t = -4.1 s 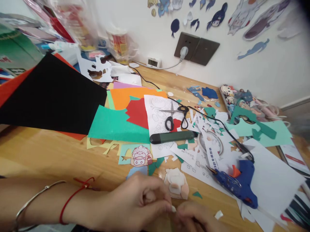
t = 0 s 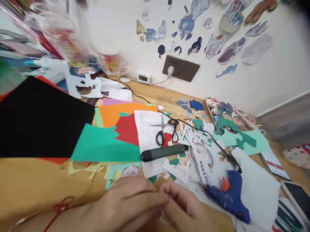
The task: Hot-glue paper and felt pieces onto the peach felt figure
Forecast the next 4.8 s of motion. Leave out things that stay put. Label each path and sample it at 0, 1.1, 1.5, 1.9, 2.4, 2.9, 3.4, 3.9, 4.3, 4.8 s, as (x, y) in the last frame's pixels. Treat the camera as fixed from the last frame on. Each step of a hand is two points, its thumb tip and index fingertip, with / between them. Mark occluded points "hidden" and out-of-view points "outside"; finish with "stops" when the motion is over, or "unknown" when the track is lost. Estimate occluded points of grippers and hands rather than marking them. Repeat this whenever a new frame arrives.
tiny white paper piece: hidden (154, 209) (153, 184) (153, 175) (154, 172) (151, 175) (151, 177) (151, 177) (150, 179) (150, 179)
left hand: (157, 211)/(170, 204) (148, 210)/(157, 210) (150, 187)/(151, 188) (148, 169)/(144, 173) (143, 162)/(147, 156) (149, 178)/(151, 177) (149, 180)/(157, 180) (148, 178)/(154, 178) (148, 181)/(154, 180) (149, 183)/(153, 180)

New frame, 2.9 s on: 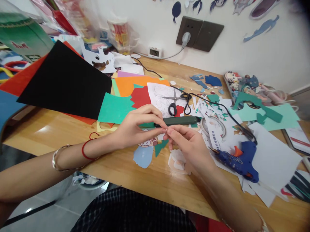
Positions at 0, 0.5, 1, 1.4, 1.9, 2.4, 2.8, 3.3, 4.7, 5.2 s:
right hand: (168, 129)/(165, 132) (169, 129)/(166, 133) (168, 130)/(165, 133) (168, 132)/(166, 135) (168, 131)/(165, 135) (168, 132)/(165, 135) (166, 132)/(164, 133) (166, 133)/(166, 132) (191, 87)/(192, 89) (195, 85)/(196, 92)

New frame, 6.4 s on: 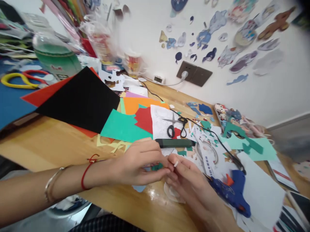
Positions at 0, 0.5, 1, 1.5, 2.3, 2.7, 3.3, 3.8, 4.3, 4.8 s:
tiny white paper piece: (175, 164) (164, 151) (163, 152) (163, 151) (162, 151) (164, 152) (162, 160) (164, 159) (166, 158) (167, 157)
left hand: (169, 170)/(168, 169) (162, 155)/(161, 154) (160, 154)/(161, 151) (161, 152)/(162, 153) (160, 151)/(160, 153) (164, 151)/(162, 154) (147, 126)/(142, 129) (163, 157)/(172, 154) (166, 162)/(166, 161) (142, 140)/(147, 146)
right hand: (176, 161)/(174, 171) (166, 151)/(163, 154) (164, 151)/(161, 151) (163, 150)/(160, 150) (161, 153)/(160, 155) (163, 154)/(161, 156) (164, 157)/(163, 165) (166, 154)/(161, 159) (166, 157)/(165, 163) (169, 154)/(169, 161)

